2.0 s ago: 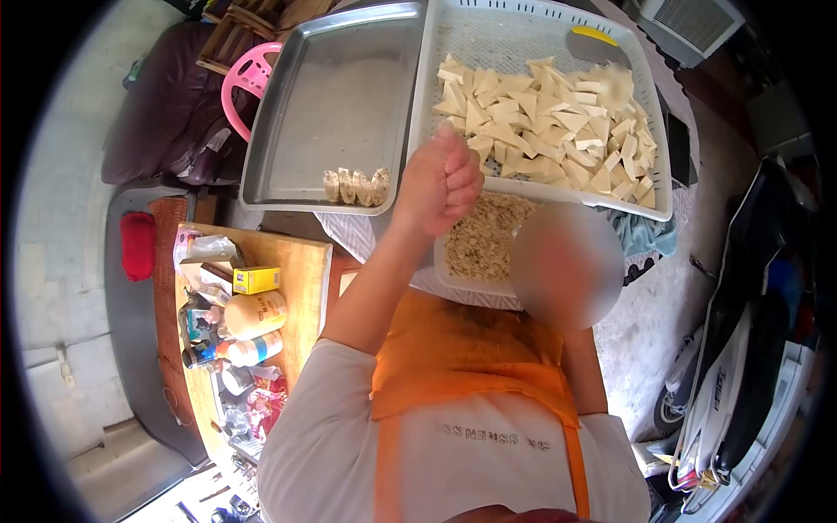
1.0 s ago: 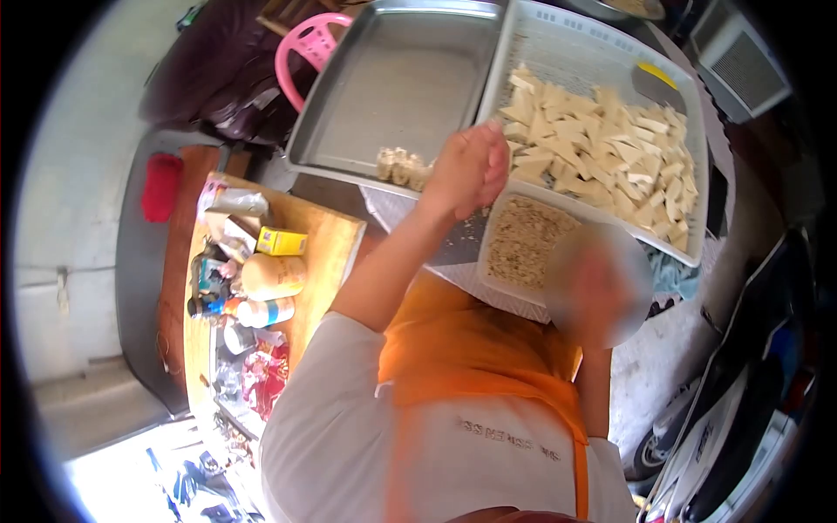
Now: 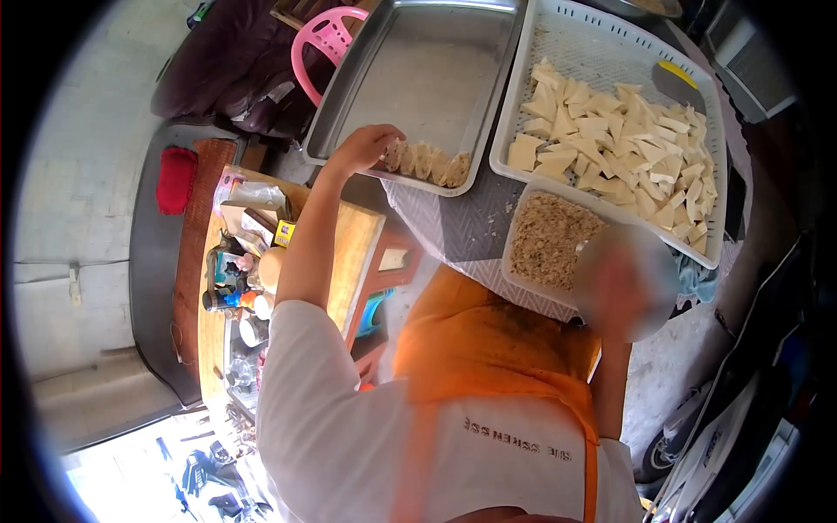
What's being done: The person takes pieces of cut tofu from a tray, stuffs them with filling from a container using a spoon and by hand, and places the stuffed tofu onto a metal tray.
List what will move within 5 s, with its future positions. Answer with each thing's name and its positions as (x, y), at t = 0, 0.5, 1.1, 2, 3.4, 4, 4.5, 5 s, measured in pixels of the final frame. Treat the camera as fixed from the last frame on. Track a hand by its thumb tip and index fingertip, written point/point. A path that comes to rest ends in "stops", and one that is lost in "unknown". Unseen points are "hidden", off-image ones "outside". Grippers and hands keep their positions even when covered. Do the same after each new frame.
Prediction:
metal spoon: hidden hidden hidden (595, 258) (630, 258) (629, 262) (629, 266) (608, 251)
triangular tofu piece: (538, 127) (528, 134) (516, 142) (570, 218) (568, 235) (576, 231) (565, 228) (566, 231)
left hand: (393, 140)/(400, 139) (548, 143)/(545, 134) (527, 159)/(532, 140) (570, 227)/(587, 202) (564, 244)/(593, 228) (579, 244)/(592, 231) (572, 225)/(582, 221) (560, 189)/(585, 213)
right hand: (607, 256)/(608, 250) (601, 264)/(610, 249) (598, 263)/(608, 249) (604, 289)/(605, 283) (653, 256)/(636, 250) (589, 248)/(593, 240) (648, 257)/(634, 263) (624, 254)/(612, 251)

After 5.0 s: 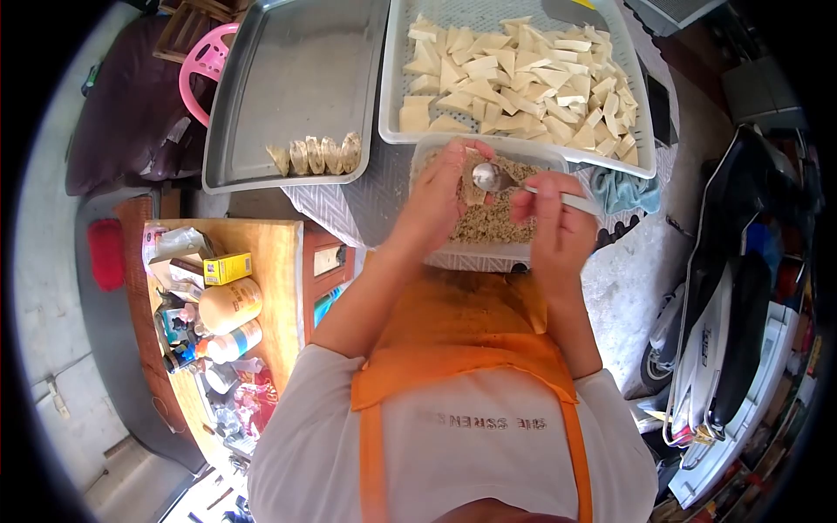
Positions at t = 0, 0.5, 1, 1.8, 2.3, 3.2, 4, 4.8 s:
metal spoon: (523, 187) (515, 172) (549, 179) (566, 194) (529, 203) (524, 170) (523, 194) (523, 200)
triangular tofu piece: (472, 180) (469, 175) (461, 170) (465, 176) (477, 169) (469, 174) hidden (263, 121)
left hand: (452, 139)/(489, 155) (442, 137)/(485, 152) (432, 130)/(476, 146) (461, 137)/(482, 160) (488, 170)/(501, 160) (436, 132)/(484, 152) (456, 129)/(474, 176) (266, 108)/(270, 101)
right hand: (542, 185)/(528, 186) (535, 169)/(517, 172) (577, 176)/(556, 174) (591, 181)/(571, 186) (541, 192)/(531, 197) (552, 168)/(531, 169) (526, 186)/(524, 193) (524, 195)/(522, 196)

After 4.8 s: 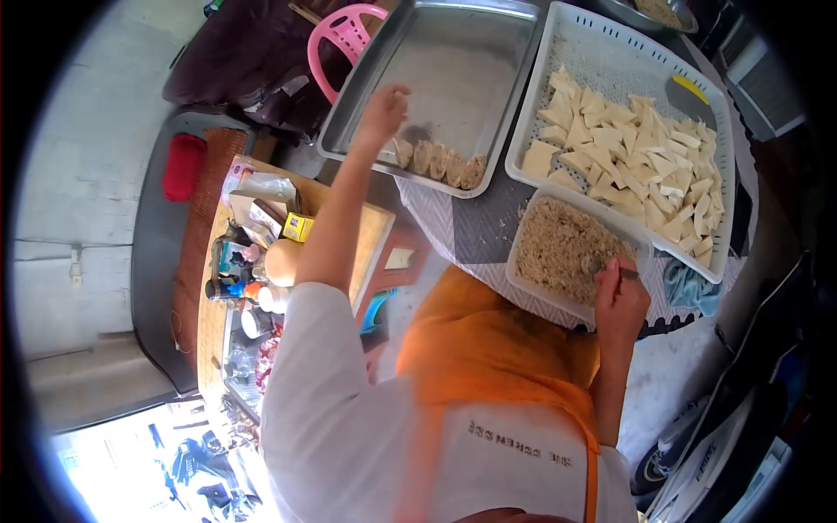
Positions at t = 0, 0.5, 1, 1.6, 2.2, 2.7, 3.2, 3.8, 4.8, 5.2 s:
metal spoon: (611, 269) (605, 269) (606, 271) (605, 270) (606, 271) (608, 269) (612, 269) (629, 260) (603, 266) (587, 247)
triangular tofu piece: (396, 110) (386, 132) (378, 117) (378, 117) (381, 125) (396, 149) stops
triangular tofu piece: (553, 133) (553, 133) (553, 133) (553, 133) (553, 133) (553, 133) (553, 133) (535, 130) (568, 230) (555, 215)
left hand: (405, 100)/(410, 95) (387, 126)/(396, 118) (395, 147)/(400, 134) (401, 150)/(410, 139) (379, 109)/(383, 97) (399, 136)/(403, 139) (510, 115)/(512, 107) (542, 142)/(551, 126) (567, 231)/(592, 214) (554, 218)/(577, 206)
right hand: (613, 265)/(610, 265) (610, 265)/(608, 265) (609, 266)/(607, 267) (610, 265)/(606, 268) (608, 266)/(607, 269) (609, 265)/(606, 267) (608, 265)/(609, 267) (624, 258)/(622, 256) (603, 274)/(598, 266) (586, 245)/(573, 246)

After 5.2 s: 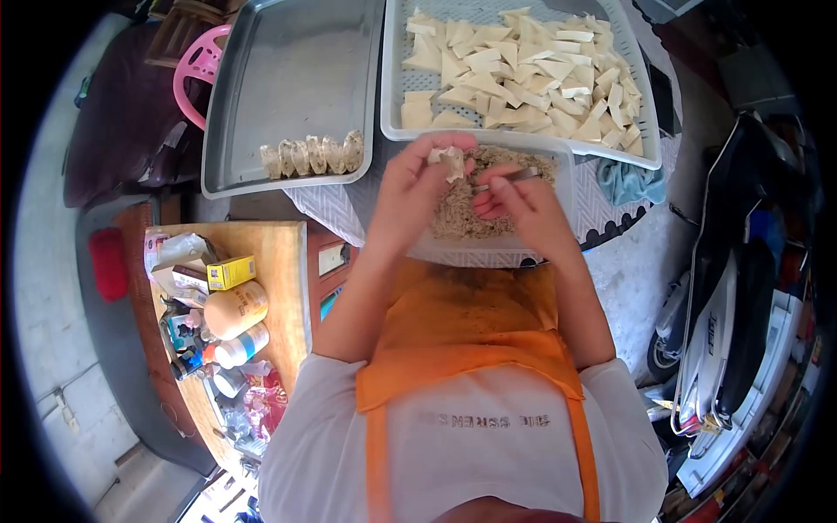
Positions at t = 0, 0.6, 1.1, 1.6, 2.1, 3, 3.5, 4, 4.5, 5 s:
metal spoon: (497, 182) (549, 192) (571, 186) (542, 188) (525, 161) (550, 187) (569, 185) (568, 188) (575, 197) (588, 185)
triangular tofu piece: (449, 162) (498, 178) (477, 177) (473, 178) (477, 183) (495, 188) (496, 185) (498, 182) (499, 179) (512, 166)
left hand: (446, 167)/(467, 144) (493, 185)/(515, 160) (480, 157)/(497, 155) (466, 153)/(492, 162) (457, 141)/(492, 151) (492, 148)/(506, 178) (496, 133)/(500, 162) (498, 139)/(497, 178) (481, 133)/(500, 163) (525, 175)/(530, 149)
right hand: (495, 181)/(482, 187) (541, 183)/(536, 185) (586, 168)/(573, 181) (575, 180)/(551, 186) (559, 153)/(536, 158) (559, 178)/(548, 186) (578, 179)/(566, 184) (577, 181)/(565, 184) (590, 192)/(575, 192) (620, 179)/(598, 179)

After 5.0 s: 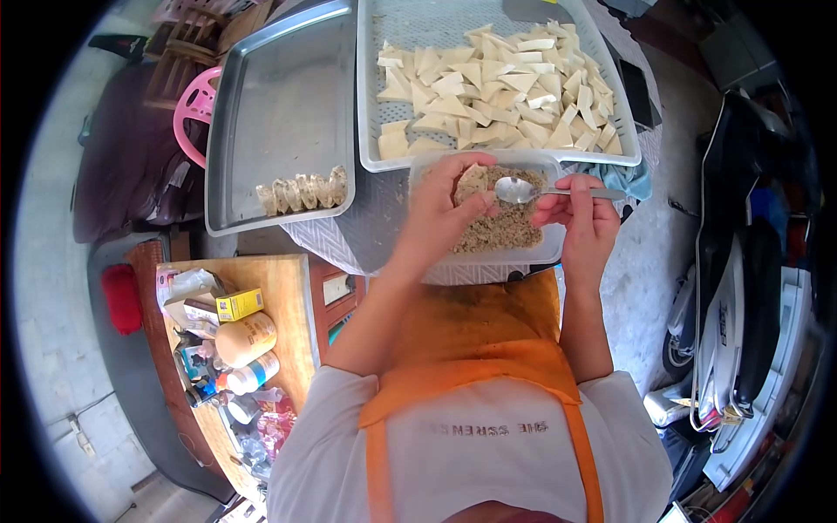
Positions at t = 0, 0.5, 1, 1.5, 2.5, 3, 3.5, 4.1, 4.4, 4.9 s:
metal spoon: (552, 191) (538, 203) (529, 206) (527, 206) (527, 209) (523, 210) (524, 210) (517, 205) (500, 201) (524, 209)
triangular tofu piece: (471, 184) (463, 189) (455, 194) (451, 200) (239, 174) (251, 205) stops
triangular tofu piece: (395, 90) (395, 90) (395, 90) (395, 90) (395, 90) (395, 90) (395, 90) (371, 94) (399, 146) (449, 178)
left hand: (487, 191)/(490, 165) (458, 166)/(466, 205) (433, 149)/(471, 188) (447, 163)/(469, 192) (248, 163)/(252, 157) (247, 187)/(256, 188) (334, 94)/(339, 85) (378, 104)/(377, 95) (410, 155)/(415, 128) (449, 182)/(453, 145)
right hand: (583, 180)/(561, 183) (550, 194)/(536, 198) (538, 199)/(528, 203) (536, 199)/(526, 203) (535, 200)/(526, 205) (531, 199)/(523, 205) (530, 202)/(524, 208) (513, 207)/(509, 210) (491, 201)/(489, 198) (532, 210)/(523, 212)

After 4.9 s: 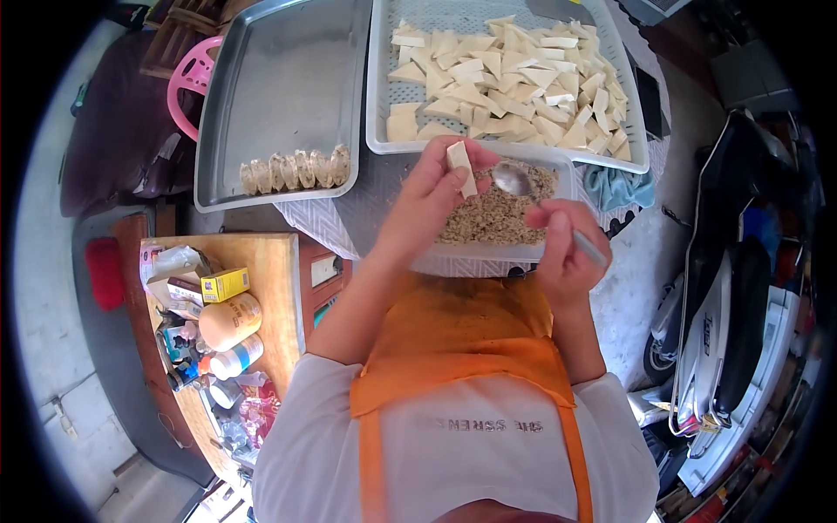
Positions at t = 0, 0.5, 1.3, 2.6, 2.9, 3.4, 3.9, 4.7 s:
metal spoon: (545, 209) (508, 224) (536, 191) (553, 198) (552, 210) (546, 201) (536, 186) (560, 197)
triangular tofu piece: (462, 167) (486, 184) (451, 169) (456, 168) (502, 188) (473, 178) (469, 179) hidden
left hand: (467, 172)/(474, 134) (486, 190)/(510, 172) (451, 174)/(473, 147) (472, 160)/(480, 154) (511, 193)/(518, 181) (458, 148)/(490, 155) (450, 138)/(491, 151) (465, 147)/(472, 188)
right hand: (553, 212)/(543, 212) (507, 219)/(507, 214) (563, 180)/(539, 183) (573, 181)/(552, 191) (562, 198)/(550, 208) (578, 199)/(556, 194) (565, 185)/(543, 181) (584, 190)/(567, 190)

